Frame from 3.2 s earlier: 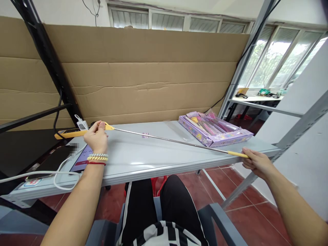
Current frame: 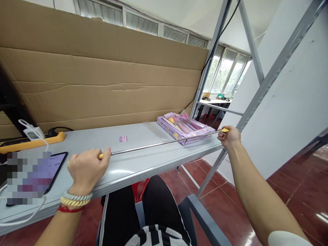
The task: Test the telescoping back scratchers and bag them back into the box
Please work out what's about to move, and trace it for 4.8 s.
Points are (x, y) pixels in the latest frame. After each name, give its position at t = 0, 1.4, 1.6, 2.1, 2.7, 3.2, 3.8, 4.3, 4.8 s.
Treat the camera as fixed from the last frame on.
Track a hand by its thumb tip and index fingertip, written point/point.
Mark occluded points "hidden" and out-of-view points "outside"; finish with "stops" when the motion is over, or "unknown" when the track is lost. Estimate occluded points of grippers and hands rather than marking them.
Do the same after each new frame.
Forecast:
yellow telescoping back scratcher: (163, 143) (149, 142) (153, 135) (165, 132) (159, 133) (156, 135) (134, 130) (135, 135) (129, 130)
left hand: (107, 149)/(100, 162) (145, 143)/(145, 143) (130, 137)/(131, 139) (114, 130)/(113, 135) (102, 130)/(102, 138) (130, 132)/(123, 141) (123, 135)/(124, 136) (128, 142)/(130, 140) (125, 138)/(123, 140)
right hand: (222, 127)/(224, 128) (155, 137)/(156, 138) (181, 129)/(183, 132) (217, 129)/(219, 129) (213, 128)/(215, 128) (186, 130)/(185, 131) (140, 123)/(142, 126) (139, 132)/(142, 128) (145, 138)/(152, 138)

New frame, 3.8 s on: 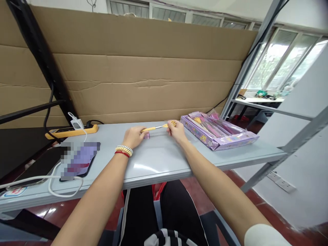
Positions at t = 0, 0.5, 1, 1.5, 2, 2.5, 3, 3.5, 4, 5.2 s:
yellow telescoping back scratcher: (158, 127) (159, 133) (152, 127) (153, 126) (158, 127) (168, 129) (179, 129) (176, 136) (177, 140) (173, 141)
clear plastic bag: (184, 131) (184, 131) (184, 131) (174, 135) (174, 147) (167, 150) (164, 153) (162, 155) (162, 154) (165, 151)
left hand: (148, 131)/(147, 132) (151, 139)/(153, 137) (149, 134)/(147, 136) (150, 134)/(148, 136) (154, 135)/(152, 136) (158, 133)/(161, 137) (164, 150)/(162, 152) (159, 153)/(163, 150) (160, 149)/(162, 145) (164, 146)/(162, 140)
right hand: (166, 121)/(167, 124) (164, 130)/(166, 126) (168, 137)/(175, 137) (163, 138)/(165, 138) (159, 142)/(162, 141) (168, 121)/(167, 131) (178, 117)/(176, 128) (168, 138)/(172, 134) (167, 138)/(171, 140) (160, 140)/(169, 142)

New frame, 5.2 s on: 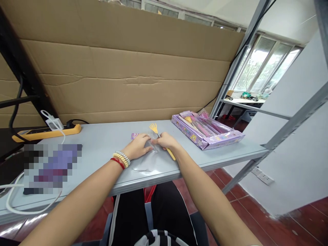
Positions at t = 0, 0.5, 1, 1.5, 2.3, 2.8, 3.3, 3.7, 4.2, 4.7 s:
yellow telescoping back scratcher: (162, 141) (160, 136) (160, 136) (158, 137) (151, 132) (153, 134) (147, 131) (141, 129) (130, 123) (133, 124)
clear plastic bag: (151, 154) (142, 132) (139, 120) (132, 124) (117, 123) (133, 127) (120, 121) (117, 119) (112, 117) (118, 118)
left hand: (153, 146)/(152, 141) (140, 126)/(136, 115) (150, 134)/(148, 130) (145, 130)/(142, 130) (127, 119)/(128, 122) (142, 123)/(142, 127) (127, 115)/(129, 120) (135, 120)/(135, 124) (131, 118)/(131, 122) (136, 121)/(137, 125)
right hand: (149, 141)/(159, 142) (149, 141)/(152, 139) (148, 137)/(152, 138) (149, 138)/(152, 141) (150, 134)/(150, 136) (149, 134)/(150, 136) unknown

